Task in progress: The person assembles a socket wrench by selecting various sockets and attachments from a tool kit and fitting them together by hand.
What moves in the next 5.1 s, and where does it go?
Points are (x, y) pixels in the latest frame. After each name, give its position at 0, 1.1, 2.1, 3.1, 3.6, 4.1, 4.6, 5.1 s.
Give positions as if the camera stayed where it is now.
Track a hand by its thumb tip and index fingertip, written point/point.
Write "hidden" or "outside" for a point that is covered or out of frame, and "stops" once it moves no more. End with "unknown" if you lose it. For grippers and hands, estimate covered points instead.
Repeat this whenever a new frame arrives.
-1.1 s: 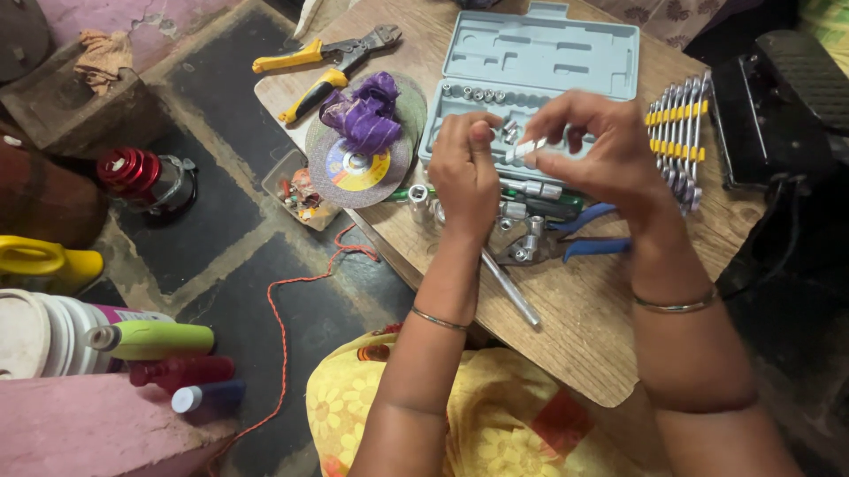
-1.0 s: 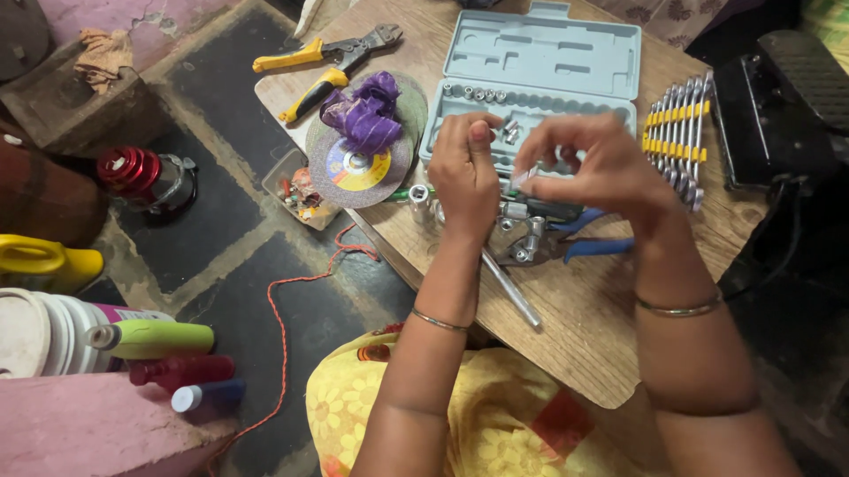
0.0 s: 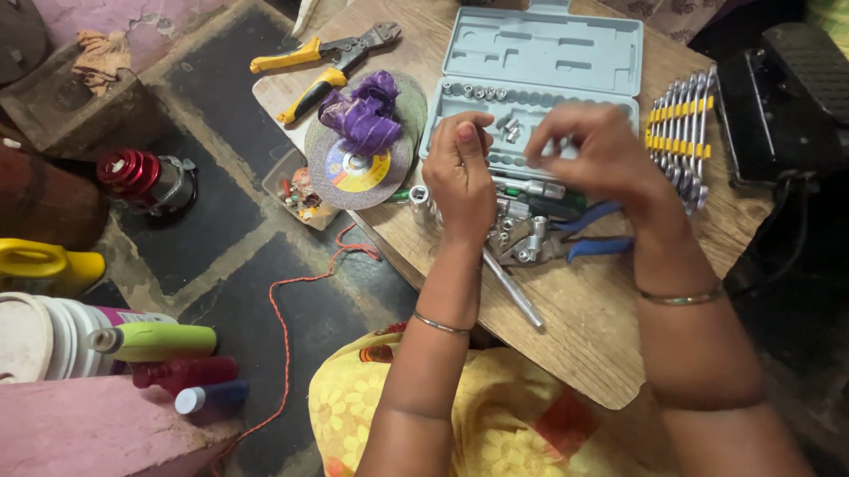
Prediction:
small chrome socket: hidden (622, 135) (619, 131) (631, 149) hidden hidden hidden hidden
slim chrome socket: hidden hidden hidden (521, 132) (517, 134) (520, 132) (524, 130) (539, 179)
left hand: (465, 119)/(486, 122) (536, 132)/(525, 131) (536, 131)/(524, 132) (530, 141)/(528, 108) (505, 153)/(524, 98) (505, 143)/(499, 77) (501, 144)/(505, 83) (493, 112)/(488, 61)
right hand: (534, 161)/(532, 157) (630, 147)/(613, 123) (621, 142)/(616, 118) (629, 159)/(625, 124) (594, 103)/(593, 99) (516, 121)/(524, 117) (527, 140)/(519, 118) (537, 184)/(531, 169)

